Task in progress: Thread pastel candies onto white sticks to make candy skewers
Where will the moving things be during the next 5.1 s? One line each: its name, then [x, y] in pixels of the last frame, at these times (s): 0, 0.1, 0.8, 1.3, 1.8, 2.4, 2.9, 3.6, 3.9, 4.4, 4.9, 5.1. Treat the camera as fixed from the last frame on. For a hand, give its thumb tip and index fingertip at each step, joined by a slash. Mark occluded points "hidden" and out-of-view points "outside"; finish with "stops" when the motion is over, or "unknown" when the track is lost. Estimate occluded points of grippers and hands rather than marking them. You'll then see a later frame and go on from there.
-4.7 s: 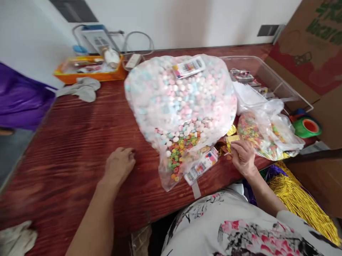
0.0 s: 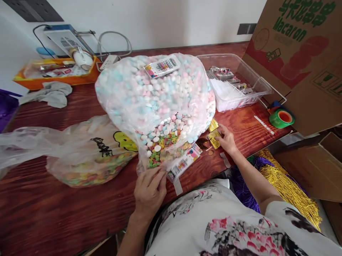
bunch of white sticks: hidden hidden hidden hidden hidden hidden hidden hidden hidden hidden [222, 74] [240, 61]
left hand: [164, 174]/[166, 172] [174, 173]/[177, 171] [196, 167]/[199, 165] [191, 171]/[195, 170] [173, 177]/[177, 175] [165, 178]/[167, 174] [174, 191]/[176, 193] [135, 169]/[136, 167] [140, 169]/[141, 166] [151, 161]/[153, 163] [150, 157]/[152, 156] [150, 159]/[152, 159]
right hand: [216, 137]/[217, 124] [213, 139]/[212, 127] [215, 150]/[211, 145] [220, 130]/[218, 127] [217, 120]/[218, 119] [210, 133]/[207, 131] [194, 167]/[191, 169] [221, 125]/[219, 125] [228, 89]/[230, 91] [219, 91]/[223, 92] [221, 74]/[222, 75] [239, 64]/[235, 72]

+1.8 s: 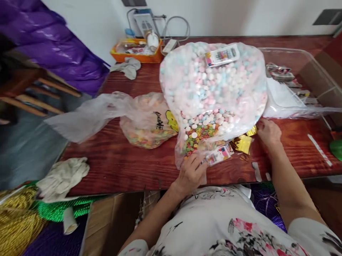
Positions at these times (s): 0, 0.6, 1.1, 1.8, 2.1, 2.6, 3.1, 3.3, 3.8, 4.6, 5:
bunch of white sticks: hidden hidden hidden hidden hidden hidden [286, 72] [330, 60] [295, 131] [286, 134] [282, 135]
left hand: [204, 164]/[208, 164] [197, 162]/[199, 160] [202, 177]/[202, 179] [176, 145]/[177, 144] [179, 146]/[180, 144] [189, 143]/[189, 145] [188, 138]/[188, 139] [188, 140]/[188, 141] [193, 138]/[197, 139] [182, 139]/[185, 137] [187, 138]/[189, 136]
right hand: [258, 123]/[258, 123] [252, 137]/[247, 133] [225, 163]/[222, 164] [268, 131]/[264, 131] [290, 92]/[289, 95] [273, 91]/[277, 94] [286, 72]/[285, 73] [325, 63]/[313, 72] [271, 138]/[271, 136] [269, 142]/[277, 142] unknown

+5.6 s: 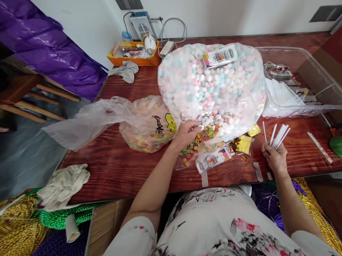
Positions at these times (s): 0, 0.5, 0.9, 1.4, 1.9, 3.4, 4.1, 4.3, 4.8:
bunch of white sticks: [277, 137] [274, 139] [273, 144] [239, 146] [215, 153] [209, 159] [218, 151] [215, 151] [206, 160]
white round candy: hidden hidden hidden [202, 127] [191, 146] [175, 149] [209, 151] [209, 154] [201, 163]
left hand: [200, 127]/[200, 130] [205, 124]/[206, 123] [205, 126]/[207, 120] [202, 130]/[204, 123] [193, 149]/[192, 142] [181, 155]/[178, 142] [186, 163]/[188, 153] [182, 157]/[185, 153] [183, 157]/[182, 158]
right hand: [264, 144]/[268, 147] [263, 145]/[264, 146] [259, 149]/[257, 147] [231, 154]/[228, 156] [214, 161]/[207, 158] [199, 165]/[192, 160] [211, 158]/[207, 158] [213, 159]/[211, 162] [206, 168]/[207, 173]

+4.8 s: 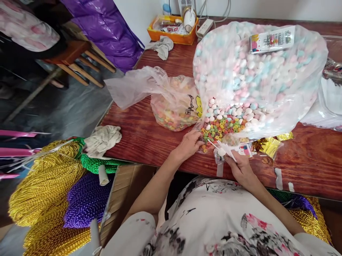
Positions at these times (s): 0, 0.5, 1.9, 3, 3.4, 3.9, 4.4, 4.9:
bunch of white sticks: [227, 150] [222, 152] [228, 157] [247, 149] [250, 152] [252, 152] [242, 150] [236, 153]
white round candy: [221, 151] [217, 152] [221, 157] [238, 148] [240, 151] [243, 153] [235, 150] [228, 154]
green candy ring: hidden [202, 139] [214, 150] [235, 145] [237, 148] [240, 150] [233, 147] [225, 151]
pale blue round candy: hidden hidden hidden hidden hidden hidden [224, 131] [216, 135]
left hand: [202, 142]/[202, 142] [202, 138]/[198, 136] [213, 149]/[209, 143] [220, 137]/[217, 135] [209, 124]/[210, 127] [210, 119]/[211, 119] [222, 131]/[224, 126] [217, 139]/[215, 133]
right hand: [227, 157]/[225, 162] [222, 158]/[220, 163] [227, 163]/[224, 167] [239, 153]/[237, 159] [242, 155]/[244, 165] [244, 158]/[247, 167] [239, 156]/[236, 160] [231, 159]/[228, 164]

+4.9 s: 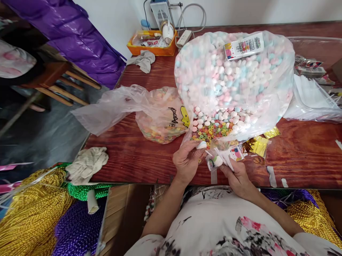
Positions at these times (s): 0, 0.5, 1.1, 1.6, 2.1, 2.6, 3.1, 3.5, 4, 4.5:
bunch of white sticks: [226, 159] [222, 158] [224, 159] [228, 160] [242, 147] [234, 157] [222, 158] [221, 164] [222, 168] [223, 160]
white round candy: [218, 161] [211, 160] [213, 162] [222, 156] [231, 150] [225, 159] [217, 159] [217, 163] stops
green candy ring: [215, 159] [208, 156] [209, 159] [220, 153] [229, 147] [223, 157] [214, 157] [214, 161] [214, 163] hidden
pale blue round candy: [203, 145] [203, 145] [202, 151] [217, 164] [227, 142] [220, 153] [211, 153] [210, 158] stops
left hand: [204, 149]/[201, 143] [202, 154]/[206, 151] [205, 155]/[205, 142] [216, 168]/[220, 155] [190, 145]/[196, 139] [195, 148]/[197, 148] [199, 151]/[199, 147] [201, 154]/[198, 150] [201, 157]/[199, 151] [197, 153]/[196, 149]
right hand: [221, 166]/[219, 172] [214, 165]/[208, 168] [216, 168]/[212, 174] [220, 170]/[216, 174] [230, 155]/[233, 164] [228, 164]/[229, 172] [220, 164]/[219, 169] [221, 169]/[220, 174] [222, 170]/[220, 174] [227, 165]/[226, 170]

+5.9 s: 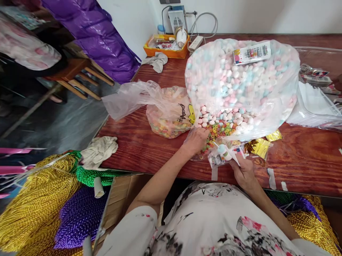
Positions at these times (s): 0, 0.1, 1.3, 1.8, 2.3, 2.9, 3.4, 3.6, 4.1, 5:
bunch of white sticks: [234, 156] [235, 157] [227, 156] [225, 160] [248, 154] [238, 157] [239, 157] [240, 156] [232, 158] [226, 164]
white round candy: [228, 155] [229, 156] [219, 155] [228, 153] [238, 151] [232, 154] [233, 154] [233, 153] [226, 154] [219, 158]
green candy ring: [225, 153] [226, 153] [217, 153] [227, 150] [236, 147] [230, 152] [231, 151] [231, 150] [223, 152] hidden
pale blue round candy: [222, 149] [223, 149] [214, 149] [220, 160] [234, 143] [227, 148] [228, 148] [228, 147] [220, 148] [214, 152]
yellow-green candy ring: hidden [207, 131] [210, 144] [218, 155] [231, 139] [222, 144] [223, 143] [224, 143] [216, 144] [210, 148]
pale pink round candy: hidden hidden hidden hidden hidden hidden hidden hidden [210, 135] [206, 144]
left hand: [205, 136]/[209, 136] [207, 135]/[209, 134] [207, 144]/[211, 137] [219, 156]/[221, 152] [205, 121]/[208, 118] [200, 123]/[205, 119] [209, 120]/[211, 122] [206, 123]/[210, 121] [212, 140]/[207, 131] [203, 149]/[207, 144]
right hand: [231, 160]/[228, 163] [231, 160]/[228, 163] [221, 160]/[217, 164] [220, 165]/[216, 169] [237, 156]/[233, 155] [236, 160]/[233, 163] [236, 160]/[234, 163] [235, 159]/[234, 163] [230, 161]/[227, 164] [229, 168]/[223, 168]

